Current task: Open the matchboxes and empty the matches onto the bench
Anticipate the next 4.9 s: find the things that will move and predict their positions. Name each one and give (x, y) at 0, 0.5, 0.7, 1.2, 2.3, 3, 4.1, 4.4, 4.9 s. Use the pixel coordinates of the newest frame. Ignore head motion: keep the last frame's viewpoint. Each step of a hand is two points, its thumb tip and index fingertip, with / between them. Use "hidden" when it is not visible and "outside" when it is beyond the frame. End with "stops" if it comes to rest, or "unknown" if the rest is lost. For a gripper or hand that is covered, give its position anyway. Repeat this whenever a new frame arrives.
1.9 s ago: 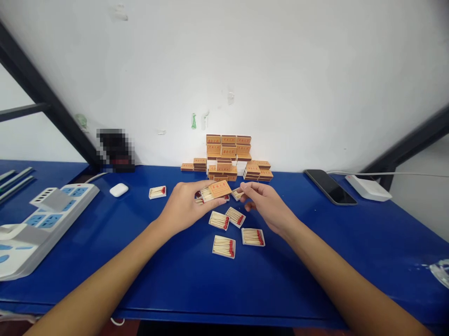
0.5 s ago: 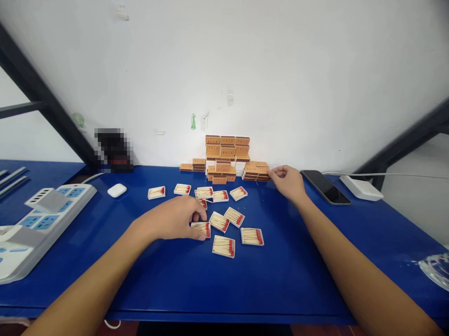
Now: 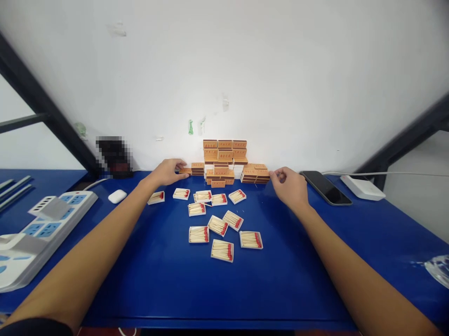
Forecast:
orange matchbox sleeve: (198, 165) (198, 165) (199, 166) (198, 166) (179, 213) (214, 197) (259, 169) (251, 162) (248, 164)
white match tray: hidden hidden hidden hidden hidden hidden (200, 202) (159, 227) (156, 250)
orange matchbox sleeve: (198, 170) (197, 170) (198, 170) (198, 170) (174, 223) hidden hidden (176, 218) (170, 218)
left hand: (189, 175)/(187, 167) (199, 173)/(190, 170) (199, 175)/(190, 167) (200, 174)/(191, 165) (188, 215)/(184, 205) (221, 205)/(218, 187) (214, 211)/(211, 196) (174, 237)/(175, 220) (171, 230)/(168, 221)
right hand: (271, 172)/(273, 177) (271, 171)/(273, 179) (271, 171)/(273, 179) (272, 171)/(274, 179) (271, 172)/(273, 180) (230, 193)/(233, 192) (267, 170)/(267, 176) (255, 161)/(258, 164) (259, 164)/(261, 168)

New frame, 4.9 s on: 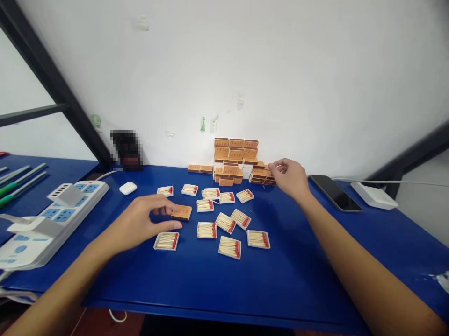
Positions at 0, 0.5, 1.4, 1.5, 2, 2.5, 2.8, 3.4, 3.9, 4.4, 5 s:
orange matchbox sleeve: (181, 212) (201, 186) (227, 191) (229, 194) (232, 191) (272, 169) (272, 165) stops
white match tray: hidden hidden hidden (215, 195) (216, 195) (202, 193) (187, 209) (189, 215) stops
orange matchbox sleeve: (194, 168) (194, 168) (194, 168) (194, 168) (194, 168) (194, 168) (194, 168) (194, 167) (194, 168) (195, 173) (223, 192)
left hand: (182, 224)/(178, 214) (201, 196)/(203, 188) (227, 203)/(228, 185) (229, 203)/(229, 186) (236, 202)/(234, 182) (215, 201)/(212, 188) (200, 216)/(198, 207) (196, 172)/(192, 165) (199, 174)/(191, 165) (197, 179)/(192, 172) (223, 199)/(228, 190)
right hand: (269, 165)/(272, 169) (280, 161)/(272, 172) (238, 183)/(238, 194) (236, 185)/(235, 196) (237, 186)/(234, 197) (274, 168)/(276, 175) (277, 161)/(281, 167) (280, 166)/(282, 179) (286, 165)/(286, 178) (289, 162)/(286, 176) (225, 195)/(218, 205)

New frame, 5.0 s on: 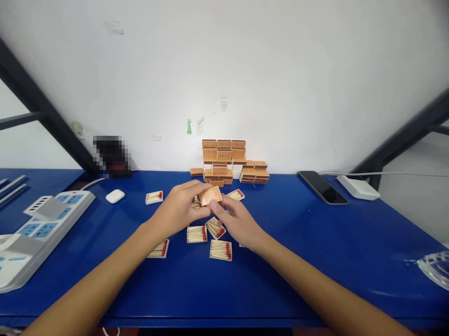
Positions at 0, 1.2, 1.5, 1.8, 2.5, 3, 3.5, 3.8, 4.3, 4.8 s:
orange matchbox sleeve: (210, 195) (216, 201) (217, 194) (217, 197) (254, 166) (259, 164) stops
white match tray: hidden hidden (204, 200) (204, 200) (160, 201) (162, 207) stops
orange matchbox sleeve: (196, 172) (196, 172) (196, 172) (196, 172) (196, 172) (196, 172) (196, 172) (193, 173) (213, 190) (234, 186)
left hand: (211, 202)/(215, 193) (222, 211)/(224, 192) (215, 207)/(213, 195) (217, 210)/(214, 198) (167, 207)/(164, 200) (184, 185)/(178, 181) (198, 178)/(190, 172) (195, 178)/(191, 173) (212, 197)/(215, 178) (212, 203)/(210, 181)
right hand: (211, 199)/(206, 209) (219, 198)/(222, 208) (231, 187)/(231, 200) (223, 193)/(227, 204) (252, 168)/(257, 174) (259, 178)/(262, 182) (264, 176)/(264, 180) (262, 176)/(263, 181) (224, 188)/(220, 195) (239, 182)/(241, 192)

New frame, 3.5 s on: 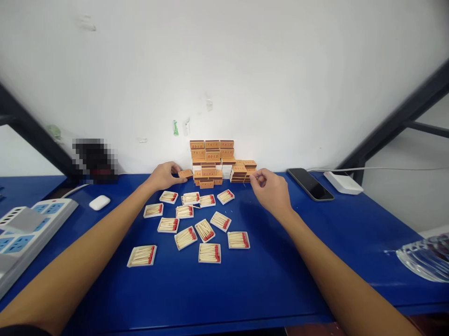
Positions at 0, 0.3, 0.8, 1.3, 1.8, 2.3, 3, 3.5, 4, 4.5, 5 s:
orange matchbox sleeve: (185, 174) (182, 175) (199, 194) (221, 188) (248, 167) stops
white match tray: hidden hidden (186, 198) (188, 198) (193, 204) (195, 203) (177, 187) (176, 190) (182, 195) (199, 204) (201, 207)
white match tray: (225, 197) (225, 197) (225, 197) (225, 197) (225, 197) (225, 197) (224, 192) (220, 192) (219, 190) (217, 197) (219, 195)
left hand: (188, 180)/(180, 174) (185, 181)/(180, 175) (199, 200)/(201, 181) (199, 206)/(197, 184) (203, 212)/(204, 195) (205, 213)/(206, 195) (185, 191)/(186, 182) (182, 194)/(184, 187) (188, 200)/(192, 194) (204, 215)/(204, 203) (212, 193)/(212, 190)
right hand: (253, 176)/(253, 180) (251, 176)/(252, 181) (210, 191)/(207, 198) (226, 184)/(230, 193) (254, 166)/(258, 171) (243, 183)/(245, 186) (228, 199)/(227, 191) (224, 198)/(225, 188) (221, 197)/(224, 187) (222, 204)/(224, 194) (224, 203)/(225, 193)

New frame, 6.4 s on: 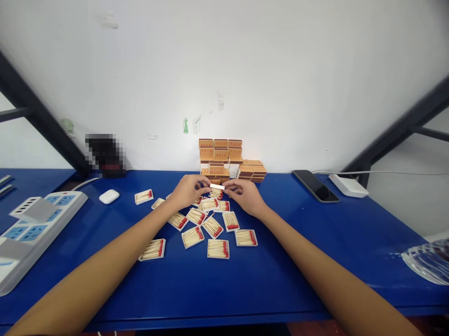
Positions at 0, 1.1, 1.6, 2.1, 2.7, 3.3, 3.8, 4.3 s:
white match tray: (209, 203) (209, 203) (209, 204) (209, 204) (211, 198) (197, 182) (198, 183) (209, 187)
white match tray: (217, 187) (224, 182) (217, 184) (225, 181) (251, 196) (256, 196) stops
left hand: (213, 189)/(212, 188) (218, 188)/(214, 188) (209, 205)/(202, 202) (208, 219)/(202, 205) (208, 206)/(204, 200) (194, 189)/(188, 184) (194, 190)/(190, 185) (205, 194)/(202, 187)
right hand: (224, 191)/(222, 188) (229, 179)/(230, 180) (221, 186)/(224, 185) (229, 180)/(234, 181) (242, 185)/(244, 189) (211, 191)/(217, 194) (213, 185)/(219, 191) unknown

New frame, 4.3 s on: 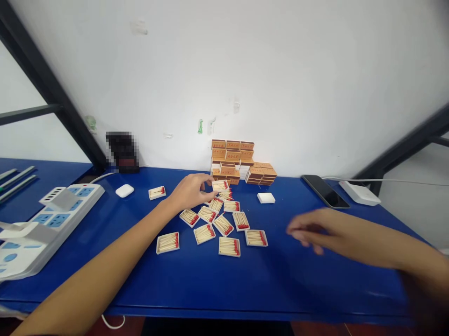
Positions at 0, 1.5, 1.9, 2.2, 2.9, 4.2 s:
white match tray: (220, 186) (222, 186) (225, 185) (226, 185) (240, 187) hidden
white match tray: (241, 220) (241, 220) (241, 220) (241, 220) (241, 220) (238, 211)
left hand: (217, 193)/(213, 186) (218, 193)/(216, 186) (221, 192)/(222, 181) (220, 189)/(221, 183) (216, 184)/(217, 179) (223, 198)/(221, 199)

